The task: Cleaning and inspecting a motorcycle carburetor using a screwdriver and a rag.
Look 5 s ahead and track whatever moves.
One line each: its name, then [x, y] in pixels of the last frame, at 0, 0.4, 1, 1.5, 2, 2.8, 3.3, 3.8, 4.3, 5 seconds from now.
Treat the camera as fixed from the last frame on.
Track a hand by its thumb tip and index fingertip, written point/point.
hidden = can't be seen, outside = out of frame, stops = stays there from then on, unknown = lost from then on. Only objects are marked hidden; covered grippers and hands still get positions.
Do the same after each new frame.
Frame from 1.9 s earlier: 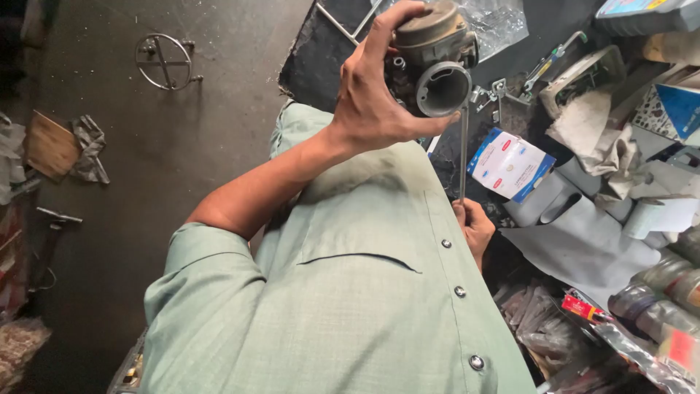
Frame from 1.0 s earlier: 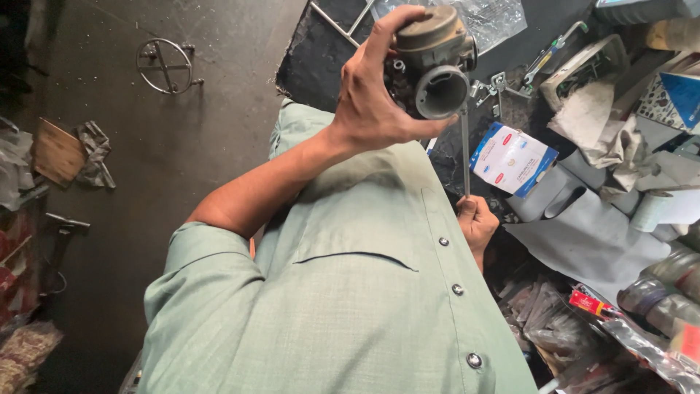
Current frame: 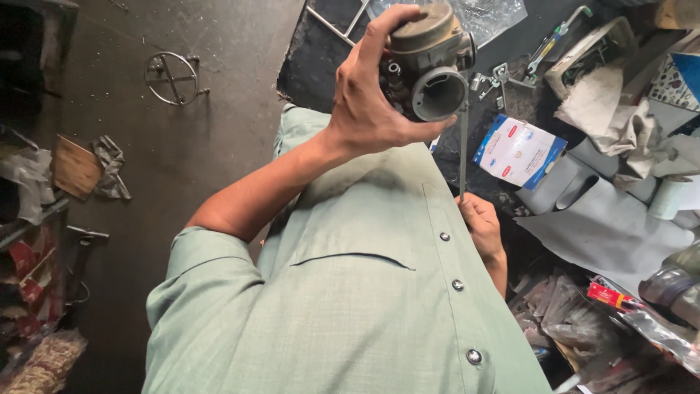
metal carburetor: [428, 62] [431, 64] [436, 64] [428, 63] [426, 68] [444, 99] [415, 89] [428, 105] [451, 104] [440, 100]
long orange-handled screwdriver: [463, 175] [471, 170] [463, 171] [456, 173] [474, 157] [473, 121] [460, 118] [476, 126] stops
left hand: [448, 111]/[414, 12] [448, 114]/[416, 13] [451, 112]/[416, 16] [439, 114]/[413, 8] [438, 118]/[413, 16] [423, 136]/[436, 41] [382, 93]/[416, 80] [432, 136]/[440, 34] [430, 146]/[450, 39] [431, 153]/[454, 51]
right hand: [465, 199]/[450, 211] [476, 189]/[466, 199] [466, 193]/[450, 208] [461, 196]/[447, 216] [469, 171]/[462, 166] [462, 133]/[462, 128] [444, 132]/[452, 130] [472, 111]/[451, 96] [436, 164]/[462, 81] [418, 142]/[494, 85]

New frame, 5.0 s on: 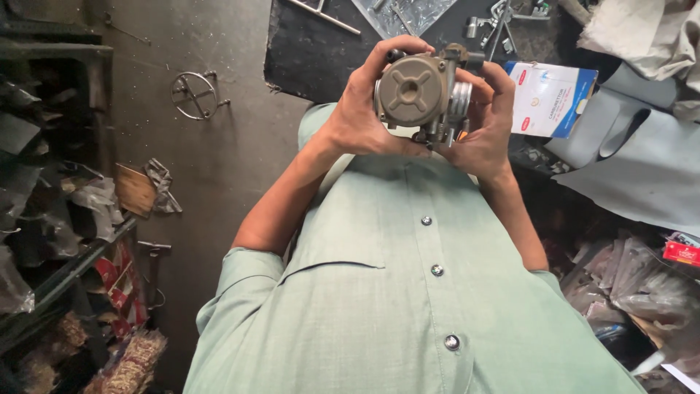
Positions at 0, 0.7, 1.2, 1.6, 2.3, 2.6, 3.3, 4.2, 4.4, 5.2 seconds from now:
metal carburetor: [424, 94] [371, 59] [373, 46] [403, 42] outside [380, 7] outside outside outside [414, 18]
left hand: [424, 152]/[423, 47] [377, 115]/[351, 35] [343, 68]/[376, 15] [374, 29]/[417, 19] outside outside/[381, 11] outside/[388, 7] outside outside outside
right hand: [417, 135]/[482, 64] [428, 125]/[482, 49] [430, 106]/[438, 90] [433, 42]/[432, 39] unknown

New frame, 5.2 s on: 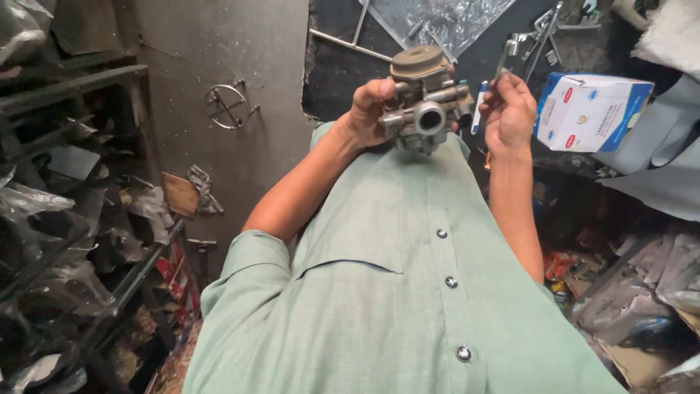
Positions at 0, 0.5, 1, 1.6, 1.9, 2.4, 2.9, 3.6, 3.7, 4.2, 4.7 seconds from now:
metal carburetor: [424, 101] [444, 109] [444, 121] [447, 127] [448, 127] [447, 126] [447, 126] [444, 126] [444, 125] [438, 120] [435, 106]
flat metal bracket: [502, 63] [501, 79] [493, 106] [461, 113] [463, 117] [461, 115] [461, 117] [459, 115] [459, 115] [455, 108] [452, 104]
left hand: [384, 87]/[451, 72] [446, 157]/[445, 71] [452, 157]/[440, 79] [455, 158]/[437, 84] [448, 137]/[440, 86] [446, 131]/[440, 84] [448, 130]/[440, 84] [444, 124]/[440, 85] [445, 123]/[439, 86] [438, 116]/[436, 82] [437, 118]/[425, 63]
right hand: [506, 75]/[503, 76] [507, 91]/[501, 89] [516, 104]/[522, 100] [484, 111]/[494, 107] [488, 117]/[497, 109] [485, 116]/[494, 110] [484, 120]/[494, 114] [481, 120]/[492, 114] [480, 119]/[492, 113] [493, 136]/[517, 95] [494, 128]/[506, 100]

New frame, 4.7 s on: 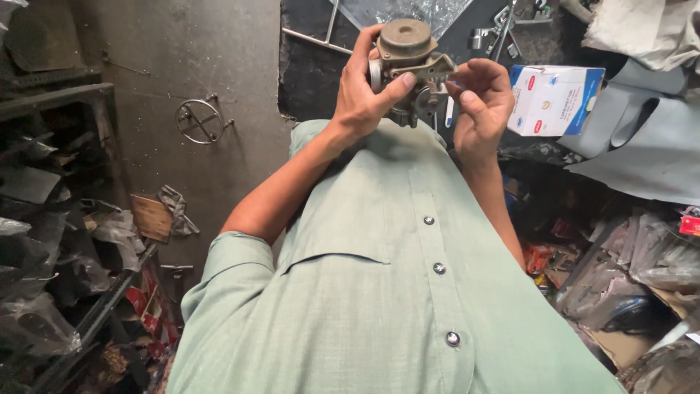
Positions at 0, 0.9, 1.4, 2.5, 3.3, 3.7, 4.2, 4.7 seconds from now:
metal carburetor: [408, 71] [395, 24] [408, 23] [427, 80] stops
flat metal bracket: [424, 68] [406, 12] [420, 14] [452, 64] stops
left hand: [411, 81]/[394, 30] [384, 13]/outside [404, 6]/outside [441, 70]/[423, 51] stops

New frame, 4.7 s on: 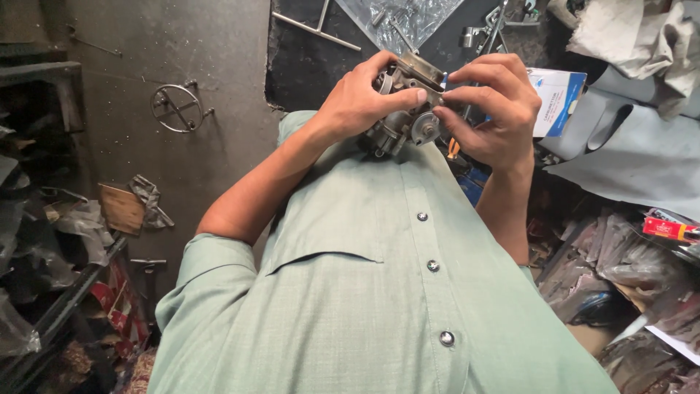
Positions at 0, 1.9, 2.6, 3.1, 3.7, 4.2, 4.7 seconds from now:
metal carburetor: [408, 106] [421, 61] [421, 102] [426, 97] stops
flat metal bracket: [432, 96] [448, 52] [441, 83] [444, 81] [449, 77] [450, 83] [452, 82]
left hand: [419, 100]/[404, 77] [433, 50]/[417, 40] [433, 97]/[418, 70] [438, 101]/[418, 60] stops

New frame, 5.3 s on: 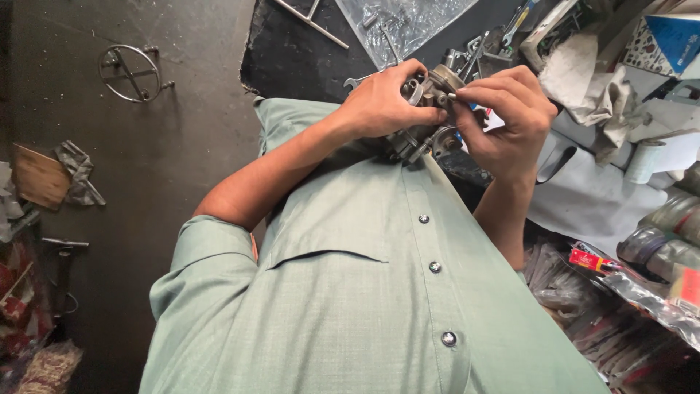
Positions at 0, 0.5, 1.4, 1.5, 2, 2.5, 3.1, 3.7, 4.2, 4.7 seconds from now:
metal carburetor: [430, 114] [430, 114] [427, 113] [427, 113] [427, 113] [426, 114] [427, 114] [397, 84] [400, 102] [415, 107]
flat metal bracket: [448, 106] [453, 105] [441, 101] [441, 101] [441, 100] [440, 100] [450, 104] [415, 61] [425, 81] [440, 86]
small screw: [452, 95] [466, 94] [444, 96] [444, 96] [444, 95] [444, 95] hidden hidden hidden hidden
green-handled screwdriver: hidden hidden hidden hidden hidden hidden hidden [422, 118] [485, 105] [594, 84]
left hand: [442, 119]/[425, 80] [442, 119]/[424, 81] [441, 117]/[423, 78] [440, 117]/[423, 78] [438, 115]/[424, 77] [437, 115]/[425, 78] [436, 117]/[423, 78] [400, 80]/[397, 60] [404, 92]/[393, 71] [417, 100]/[411, 83]
right hand: [458, 101]/[463, 88] [467, 101]/[475, 89] [451, 106]/[453, 94] [451, 106]/[452, 94] [445, 102]/[454, 88] [446, 105]/[453, 90] [446, 110]/[462, 92] [453, 110]/[455, 106] [396, 92]/[397, 88] [567, 92]/[588, 60]

